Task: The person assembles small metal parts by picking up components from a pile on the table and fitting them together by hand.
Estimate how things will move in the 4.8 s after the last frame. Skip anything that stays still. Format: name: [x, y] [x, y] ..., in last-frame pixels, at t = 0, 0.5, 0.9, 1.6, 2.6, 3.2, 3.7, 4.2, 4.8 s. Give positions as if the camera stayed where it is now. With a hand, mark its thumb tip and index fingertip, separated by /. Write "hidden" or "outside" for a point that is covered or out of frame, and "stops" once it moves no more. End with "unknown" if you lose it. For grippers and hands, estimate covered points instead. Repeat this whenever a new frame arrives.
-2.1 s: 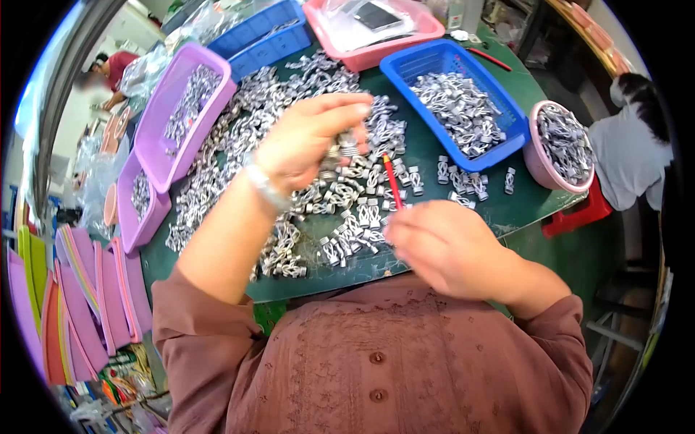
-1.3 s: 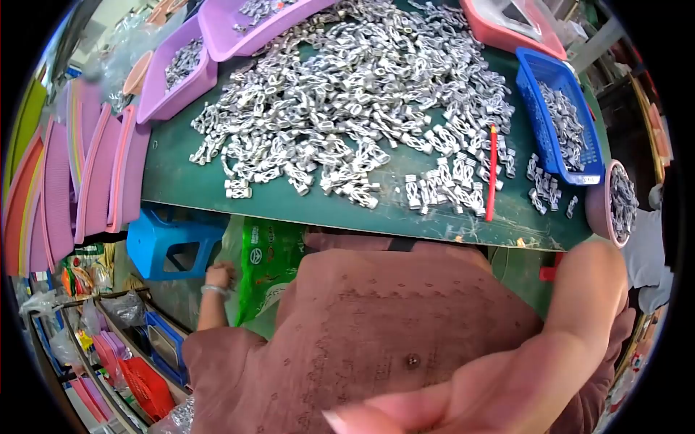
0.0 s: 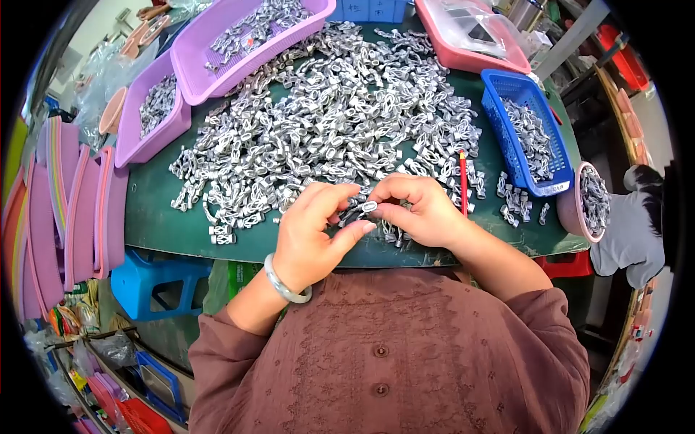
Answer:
small silver metal part: [361, 210] [374, 201] [373, 194] [369, 189] hidden hidden hidden hidden hidden
small silver metal part: hidden hidden hidden hidden [365, 220] [377, 199] [376, 192] [376, 193] [378, 186]
left hand: [366, 225]/[357, 192] [377, 204]/[373, 196] [362, 179]/[361, 193] [349, 184]/[364, 165] [336, 208]/[337, 188] [378, 211]/[382, 189] [359, 180]/[366, 189] [359, 177]/[367, 178] [362, 173]/[373, 165]
right hand: [376, 212]/[372, 204] [383, 203]/[376, 191] [395, 183]/[376, 177] [378, 210]/[376, 168] [377, 215]/[375, 208] [382, 203]/[385, 196] [406, 186]/[386, 180] [401, 188]/[383, 175] [391, 195]/[382, 168]

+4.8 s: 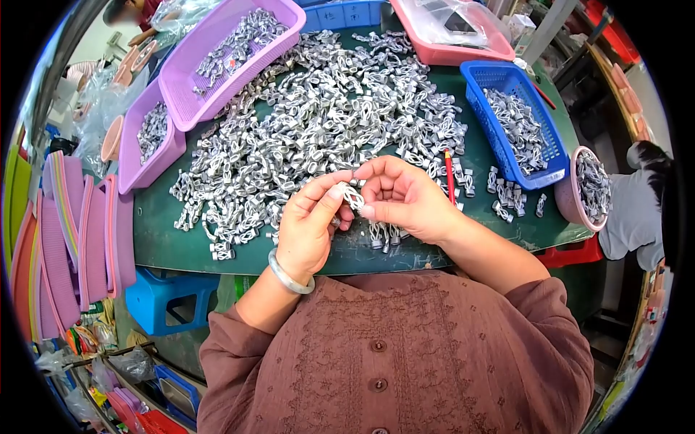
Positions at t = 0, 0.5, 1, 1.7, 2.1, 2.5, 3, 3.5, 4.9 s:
left hand: [337, 187]/[349, 177] [333, 178]/[344, 193] [332, 180]/[342, 193] [335, 196]/[335, 186] [370, 221]/[362, 216] [372, 221]/[363, 218] [354, 187]/[362, 209] [346, 187]/[361, 188] [383, 225]/[377, 211]
right hand: [365, 206]/[356, 179] [374, 205]/[361, 180] [377, 202]/[366, 180] [383, 249]/[379, 223] [379, 228]/[366, 197] [381, 226]/[371, 187] [382, 228]/[364, 186] [379, 208]/[368, 172] [389, 222]/[372, 186]

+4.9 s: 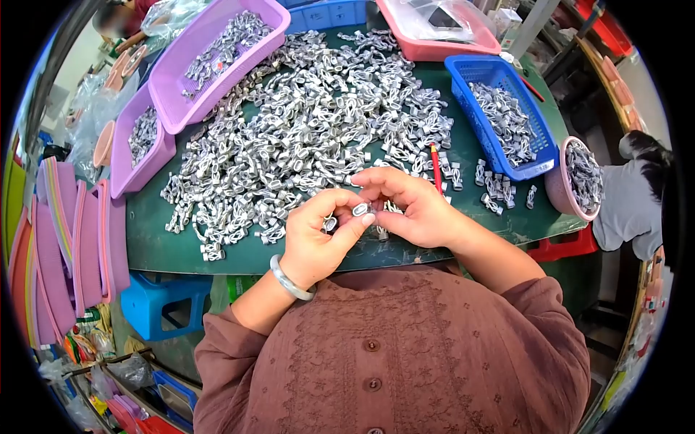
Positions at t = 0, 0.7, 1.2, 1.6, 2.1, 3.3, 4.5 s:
small silver metal part: [362, 209] [359, 203] [356, 201] [355, 193] [341, 198] hidden hidden
left hand: [368, 219]/[361, 205] [349, 186]/[354, 197] [345, 185]/[349, 194] [338, 185]/[349, 179] [316, 178]/[334, 185] [372, 220]/[362, 212] [353, 202]/[355, 192]
right hand: [375, 216]/[355, 181] [380, 216]/[356, 176] [375, 209]/[354, 175] [368, 205]/[355, 171] [378, 229]/[369, 191] [378, 224]/[361, 180] [375, 226]/[364, 185]

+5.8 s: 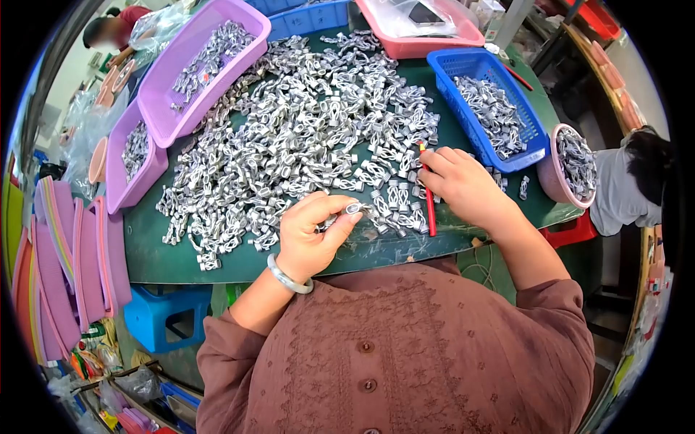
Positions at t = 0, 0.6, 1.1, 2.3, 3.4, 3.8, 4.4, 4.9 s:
red pencil with yellow tip: [429, 193] [463, 178] [435, 167] [466, 161] [459, 150] [463, 180] [439, 137] [436, 153]
small silver metal part: [354, 208] hidden hidden [360, 203] [425, 183] hidden hidden hidden
small silver metal part: hidden hidden hidden hidden hidden [419, 179] [375, 186] [359, 192]
left hand: [355, 216]/[353, 204] [362, 217]/[361, 210] [365, 220]/[364, 213] [352, 209]/[354, 199] [422, 190]/[412, 177] [420, 188]/[411, 184] [378, 194]/[375, 186] [365, 200]/[361, 193]
right hand: [438, 186]/[427, 177] [436, 180]/[438, 174] [405, 191]/[403, 184] [436, 180]/[439, 170] [454, 189]/[458, 149] [455, 167]/[452, 150] [445, 162]/[426, 137] [388, 204]/[372, 176]

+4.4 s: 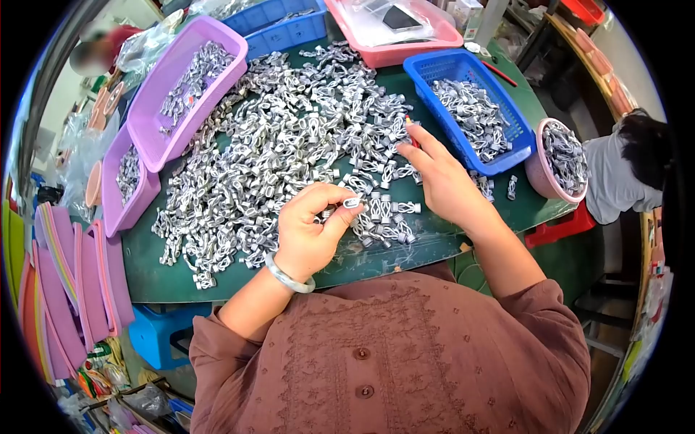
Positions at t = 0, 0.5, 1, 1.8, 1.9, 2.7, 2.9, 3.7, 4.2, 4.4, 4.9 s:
red pencil with yellow tip: [417, 145] [412, 165] stops
small silver metal part: [352, 202] [336, 209] [335, 210] [329, 215] [316, 220] hidden hidden hidden hidden hidden hidden
left hand: [356, 209]/[352, 202] [343, 216]/[339, 210] [329, 203]/[342, 217] [303, 202]/[330, 206] [295, 202]/[318, 212] [328, 225]/[323, 205] [354, 245]/[350, 221] [332, 204]/[340, 212] [333, 212]/[330, 201] [335, 213]/[336, 201] [311, 209]/[321, 200]
right hand: [425, 170]/[404, 147] [366, 219]/[349, 192] [355, 209]/[337, 194] [346, 225]/[336, 188] [362, 214]/[353, 191] [382, 234]/[382, 230] [374, 229]/[377, 224] [365, 208]/[363, 211] [358, 223]/[358, 204] [353, 229]/[356, 198] [374, 247]/[365, 232]

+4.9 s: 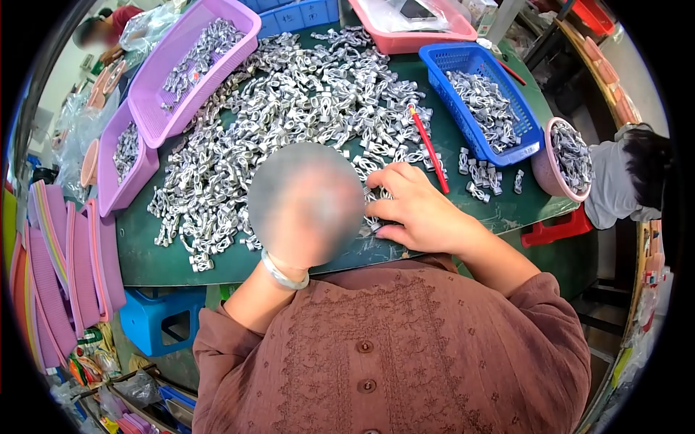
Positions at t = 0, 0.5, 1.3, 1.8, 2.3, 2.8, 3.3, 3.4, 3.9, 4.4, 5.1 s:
small silver metal part: hidden hidden hidden hidden hidden hidden [369, 196] [371, 194] [355, 200] stops
left hand: [324, 187]/[333, 179] [358, 205]/[356, 195] [366, 219]/[365, 200] [352, 192]/[359, 206] [353, 197]/[354, 194] [341, 189]/[354, 193] [336, 197]/[338, 170] [334, 192]/[335, 169] [365, 208]/[360, 195] [361, 204]/[357, 191] [342, 181]/[351, 180]
right hand: [385, 231]/[377, 214] [380, 225]/[379, 217] [374, 207]/[381, 198] [384, 200]/[372, 194] [380, 201]/[368, 187] [368, 213]/[364, 185] [383, 219]/[380, 209] [381, 218]/[377, 209] [373, 216]/[374, 194] [378, 213]/[372, 185] [375, 198]/[366, 181]

